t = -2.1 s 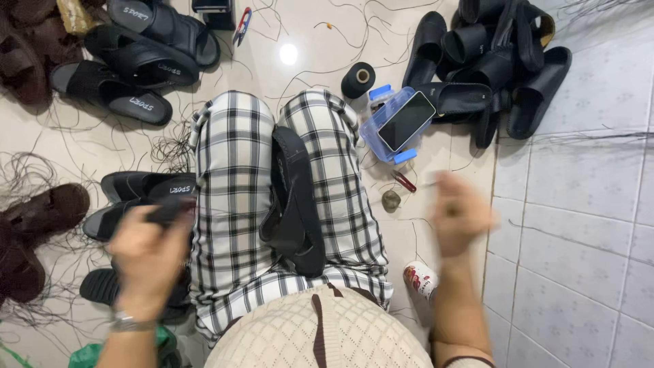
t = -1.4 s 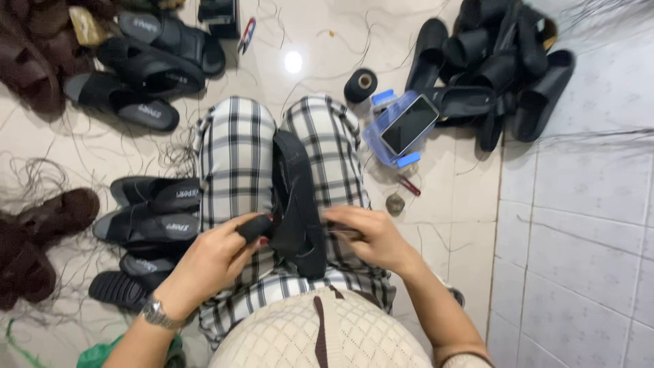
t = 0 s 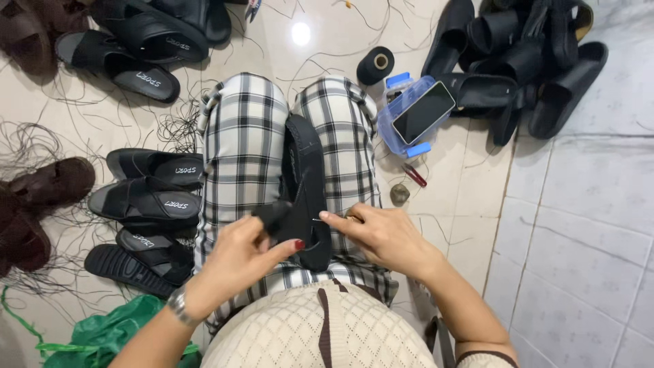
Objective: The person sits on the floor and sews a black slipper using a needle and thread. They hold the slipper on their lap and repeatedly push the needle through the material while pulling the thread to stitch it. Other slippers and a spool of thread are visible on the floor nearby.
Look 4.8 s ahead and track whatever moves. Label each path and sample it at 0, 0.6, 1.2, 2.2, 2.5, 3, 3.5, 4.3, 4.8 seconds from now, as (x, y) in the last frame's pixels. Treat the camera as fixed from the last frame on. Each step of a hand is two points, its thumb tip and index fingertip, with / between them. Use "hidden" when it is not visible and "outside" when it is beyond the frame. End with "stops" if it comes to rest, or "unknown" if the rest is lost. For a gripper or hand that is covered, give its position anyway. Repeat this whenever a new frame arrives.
black slipper: (306, 194) (307, 192) (314, 191) (317, 189) (316, 187) (311, 191) stops
sewing awl needle: (342, 219) (338, 216) (347, 224) (344, 215) (337, 217) (330, 217) (316, 218) (343, 222) (348, 223)
left hand: (293, 251)/(278, 240) (287, 239)/(277, 235) (301, 245)/(294, 246) (310, 249)/(304, 261) (319, 247)/(310, 253) (269, 243)/(248, 244) (290, 224)/(270, 231) (291, 239)/(271, 248) (310, 248)/(307, 235)
right hand: (347, 229)/(326, 216) (348, 224)/(318, 213) (367, 244)/(326, 212) (355, 229)/(330, 211) (341, 226)/(323, 218) (344, 229)/(316, 206) (339, 231)/(311, 211) (353, 231)/(326, 217) (359, 237)/(329, 214)

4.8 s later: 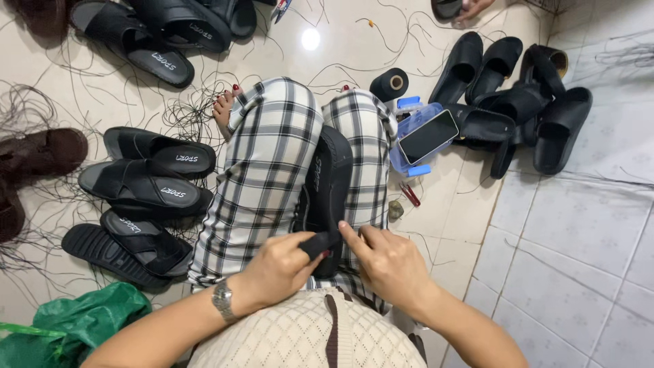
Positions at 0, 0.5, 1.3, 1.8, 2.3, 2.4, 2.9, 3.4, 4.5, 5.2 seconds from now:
sewing awl needle: (360, 235) (357, 236) (349, 228) (339, 228) (335, 226) (334, 225) (391, 259) (386, 243) (388, 231) (379, 239)
black stitching thread: (310, 216) hidden hidden hidden hidden hidden (352, 234) (353, 237) (320, 217) (274, 202)
left hand: (321, 255)/(319, 243) (305, 242)/(266, 253) (315, 254)/(307, 265) (261, 229)/(256, 248) (305, 228)/(283, 237) (309, 227)/(290, 232) (286, 222)/(296, 214) (281, 221)/(285, 216) (279, 215)/(288, 205) (210, 186)/(200, 175)
right hand: (368, 250)/(343, 225) (374, 249)/(341, 227) (366, 241)/(339, 223) (364, 246)/(331, 220) (361, 242)/(334, 217) (356, 239)/(334, 217) (395, 257)/(375, 248) (373, 238)/(371, 234) (373, 214)/(375, 223) (476, 199)/(475, 202)

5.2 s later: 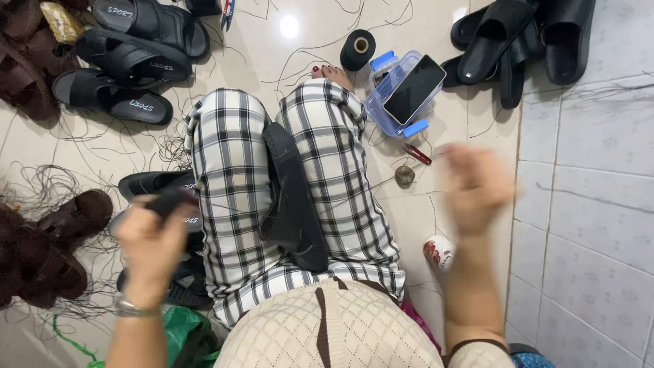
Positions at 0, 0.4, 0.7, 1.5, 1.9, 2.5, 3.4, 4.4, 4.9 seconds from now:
sewing awl needle: (354, 218) (350, 224) (346, 228) (342, 223) (350, 219) (341, 232) stops
left hand: (186, 209)/(175, 201) (250, 242)/(229, 264) (253, 294)/(251, 299) (201, 268)/(210, 252) (201, 234)/(170, 204) (258, 245)/(224, 221) stops
right hand: (451, 148)/(451, 151) (405, 213)/(401, 177) (323, 228)/(329, 226) (322, 214)/(329, 225) (334, 205)/(334, 212) (333, 207)/(335, 213) stops

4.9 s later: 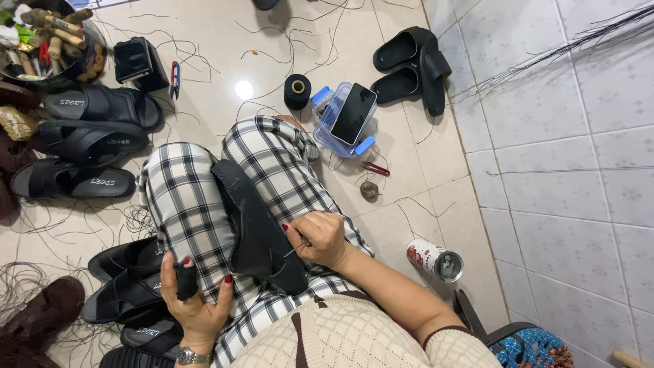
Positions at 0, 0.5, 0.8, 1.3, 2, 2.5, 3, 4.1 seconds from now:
right hand: (287, 223)/(294, 229) (287, 223)/(293, 228) (287, 223)/(293, 227) (287, 223)/(292, 228) (287, 224)/(293, 228) (286, 223)/(293, 229) (286, 223)/(293, 227) (338, 194)/(347, 179)

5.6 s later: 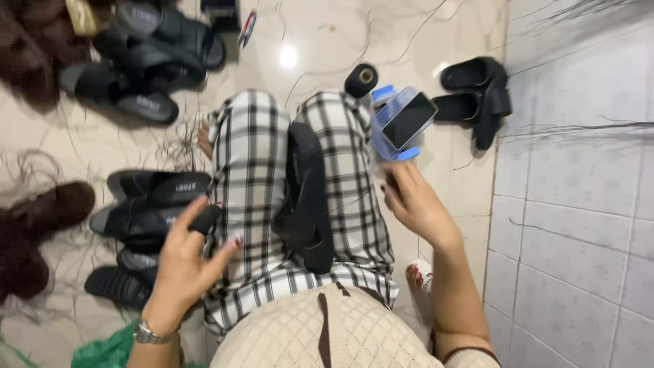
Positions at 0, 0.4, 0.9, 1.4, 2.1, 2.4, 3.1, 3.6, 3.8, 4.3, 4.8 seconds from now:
black slipper: (305, 199) (305, 196) (303, 197) (305, 196) (320, 191) (323, 190) (313, 192) stops
sewing awl needle: (390, 182) (343, 211) (342, 209) (343, 208) (358, 214) (354, 211) stops
left hand: (233, 243)/(206, 255) (288, 240)/(273, 238) (280, 237)/(262, 242) (285, 243)/(266, 247) (324, 241)/(315, 259) (320, 245)/(318, 262) (298, 249)/(285, 243) (298, 239)/(303, 221) (251, 216)/(251, 224) (308, 240)/(278, 249) (302, 240)/(275, 249)
right hand: (387, 188)/(381, 174) (349, 223)/(327, 203) (345, 219)/(321, 205) (349, 215)/(321, 207) (370, 231)/(337, 208) (366, 220)/(334, 207) (351, 219)/(327, 205) (367, 224)/(331, 209) (368, 222)/(330, 206) (368, 224)/(331, 208) (372, 220)/(330, 205)

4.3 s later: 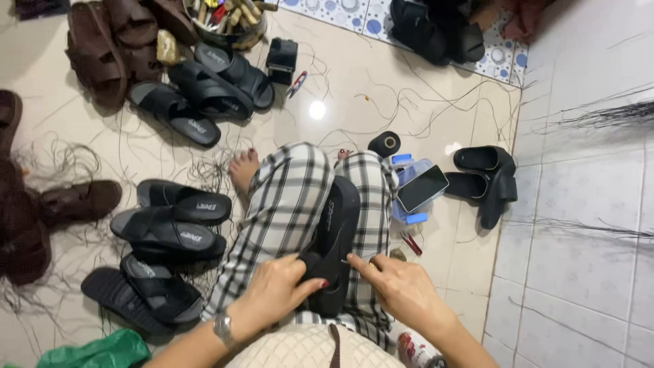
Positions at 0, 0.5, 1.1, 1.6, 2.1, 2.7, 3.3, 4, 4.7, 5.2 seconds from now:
black slipper: (333, 245) (334, 240) (335, 238) (337, 233) (336, 230) (335, 227) (336, 228) (331, 235) (333, 233) (336, 232)
sewing awl needle: (368, 264) (365, 262) (365, 260) (365, 261) (365, 256) (361, 254) (349, 254) (380, 221) (350, 261) (400, 289)
left hand: (323, 281)/(293, 284) (318, 280)/(291, 283) (311, 280)/(289, 284) (337, 292)/(330, 299) (335, 287)/(329, 295) (330, 286)/(325, 294) (331, 282)/(328, 289) (292, 291)/(274, 298) (310, 258)/(296, 264) (303, 258)/(305, 256)
right hand: (381, 277)/(351, 255) (385, 274)/(350, 252) (371, 268)/(351, 258) (376, 271)/(351, 259) (368, 260)/(348, 258) (361, 258)/(343, 258) (357, 259)/(343, 253) (368, 231)/(375, 188) (356, 270)/(347, 260) (395, 290)/(385, 278)

